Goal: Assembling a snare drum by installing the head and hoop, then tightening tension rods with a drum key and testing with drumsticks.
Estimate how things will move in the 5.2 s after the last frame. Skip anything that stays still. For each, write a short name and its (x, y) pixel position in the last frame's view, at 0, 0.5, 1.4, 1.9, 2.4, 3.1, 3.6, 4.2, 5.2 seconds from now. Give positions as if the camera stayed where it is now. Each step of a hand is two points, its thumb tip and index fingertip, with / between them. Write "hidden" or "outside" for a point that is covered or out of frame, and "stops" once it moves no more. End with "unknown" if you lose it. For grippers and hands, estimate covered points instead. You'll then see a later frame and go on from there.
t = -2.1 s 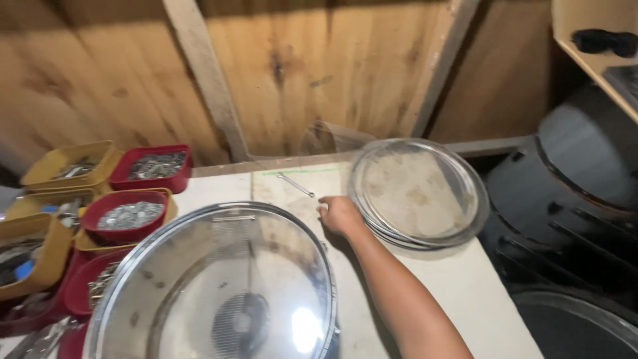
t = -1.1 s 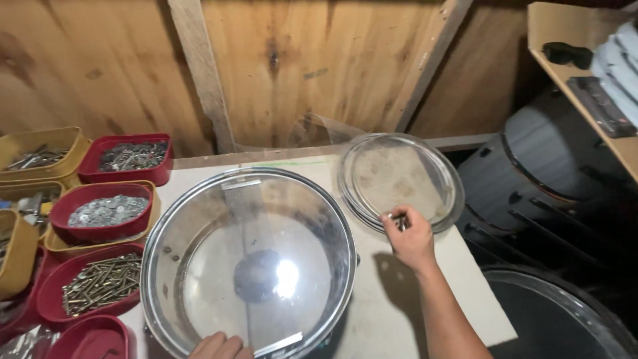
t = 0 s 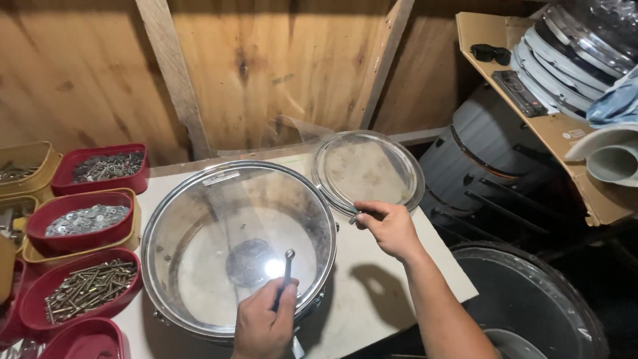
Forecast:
small steel combination wrench: (285, 279) (291, 284) (297, 286) (356, 282) (358, 236) (325, 240) (309, 240) (320, 210) (325, 206)
small metal drum key: (358, 216) (343, 220) stops
left hand: (290, 288)/(296, 283) (294, 294)/(298, 287) (298, 295)/(302, 283) (332, 319)/(324, 301) (284, 317)/(279, 308) (302, 314)/(277, 326) (310, 304)/(283, 318) (307, 305)/(280, 324) (309, 304)/(277, 325)
right hand: (359, 216)/(355, 206) (343, 221)/(337, 214) (345, 241)/(344, 246) (367, 260)/(357, 266) (356, 242)/(355, 228) (311, 270)/(312, 252) (293, 260)/(307, 247) (288, 200)/(299, 190) (329, 206)/(304, 195)

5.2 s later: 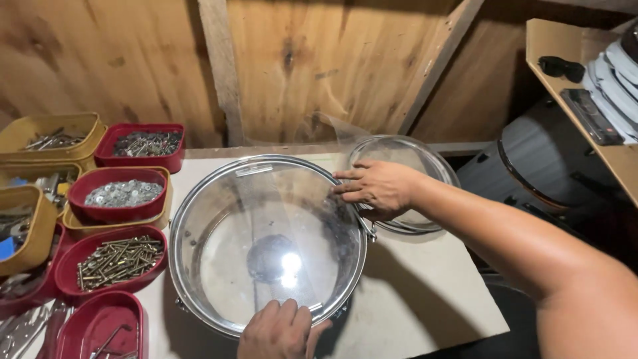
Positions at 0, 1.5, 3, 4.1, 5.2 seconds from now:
small steel combination wrench: (359, 214) (385, 227) (373, 297) (377, 297) (340, 329)
small metal drum key: (372, 233) (372, 234) (353, 297) (357, 289) hidden
left hand: (331, 317)/(297, 333) (332, 319)/(298, 332) (225, 292)/(215, 291) (248, 328)/(226, 308) (275, 341)/(237, 332)
right hand: (362, 214)/(337, 199) (386, 226)/(378, 224) (384, 298)/(347, 291) (376, 308)/(370, 303) outside/(347, 348)

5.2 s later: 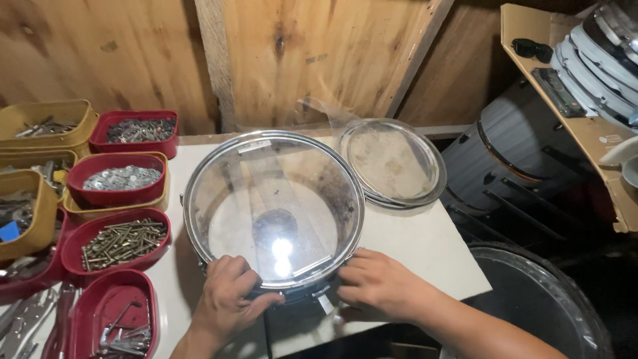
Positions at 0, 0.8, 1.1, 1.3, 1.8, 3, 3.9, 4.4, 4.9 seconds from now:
small steel combination wrench: (345, 279) (360, 215) (352, 219) (342, 231) (378, 273) (359, 271) (389, 277) outside outside
small metal drum key: hidden (355, 248) (353, 250) (343, 261) hidden hidden hidden hidden hidden
left hand: (285, 298)/(248, 293) (286, 297)/(246, 293) (291, 305)/(250, 286) (304, 296)/(285, 269) (310, 314)/(300, 252) (243, 234)/(257, 217) (253, 242)/(251, 232) outside/(288, 341) outside
right hand: (332, 317)/(352, 296) (358, 190)/(354, 185) (346, 186)/(340, 185) (332, 189)/(322, 190) (367, 272)/(365, 259) (353, 278)/(357, 273) (378, 281)/(383, 279) outside/(272, 358) outside

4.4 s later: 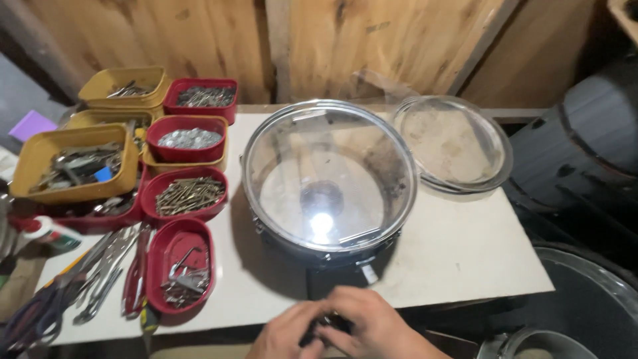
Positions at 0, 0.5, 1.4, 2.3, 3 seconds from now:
chrome snare drum: (330, 183) (330, 183) (325, 187) (330, 188) (376, 137)
small steel combination wrench: (323, 323) (250, 315) (189, 258) stops
left hand: (315, 340)/(329, 303) (239, 321)/(247, 320) (115, 300)/(117, 299) (274, 287)/(267, 271) (372, 177)/(370, 153)
right hand: (315, 327)/(316, 314) (254, 320)/(228, 316) (270, 268)/(256, 254) (307, 211)/(321, 202) (524, 101)/(534, 83)

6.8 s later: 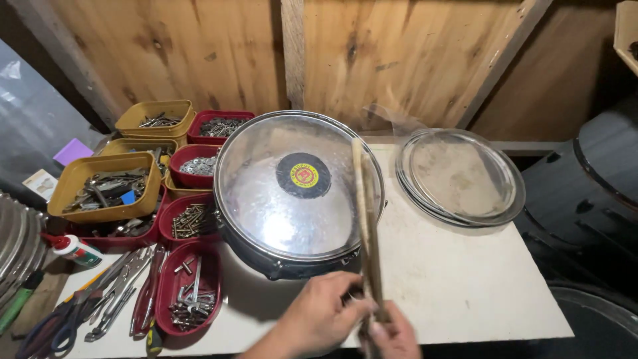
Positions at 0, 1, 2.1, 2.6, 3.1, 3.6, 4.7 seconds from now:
wooden drumstick: (362, 229) (220, 219) (225, 194) (228, 167) (248, 194) (239, 213) (238, 212)
wooden drumstick: (374, 249) (406, 233) (397, 203) (393, 199) (405, 209) (413, 220) (413, 228)
left hand: (367, 298)/(364, 280) (204, 241)/(202, 218) (193, 240)/(186, 226) (235, 221)/(212, 217) (203, 236)/(200, 221) (198, 248)/(193, 238) (200, 251)/(198, 231)
right hand: (377, 323)/(371, 309) (434, 278)/(427, 259) (411, 250)/(413, 236) (367, 217)/(378, 222) (392, 228)/(395, 229) (406, 242)/(407, 243) (408, 250)/(410, 249)

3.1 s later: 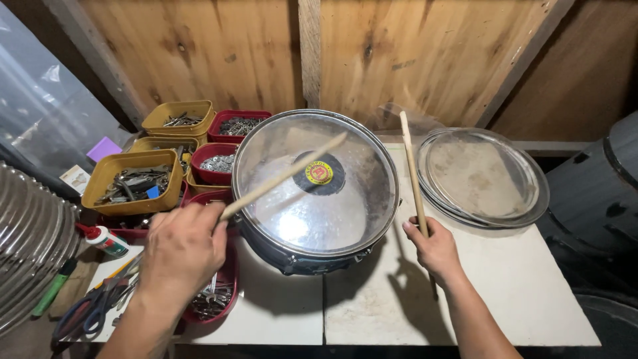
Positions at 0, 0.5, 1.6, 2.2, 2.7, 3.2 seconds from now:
wooden drumstick: (264, 187) (255, 206) (255, 205) (250, 205) (253, 183) (253, 204)
wooden drumstick: (419, 204) (428, 215) (428, 223) (405, 214) (405, 203) (397, 210)
left hand: (222, 227)/(219, 213) (217, 239)/(213, 229) (219, 241)/(217, 222) (211, 239)/(209, 220) (235, 228)/(230, 219) (213, 240)/(212, 219)
right hand: (406, 223)/(409, 225) (420, 238)/(421, 239) (422, 246)/(424, 245) (420, 249)/(418, 240) (410, 233)/(410, 234) (422, 240)/(424, 232)

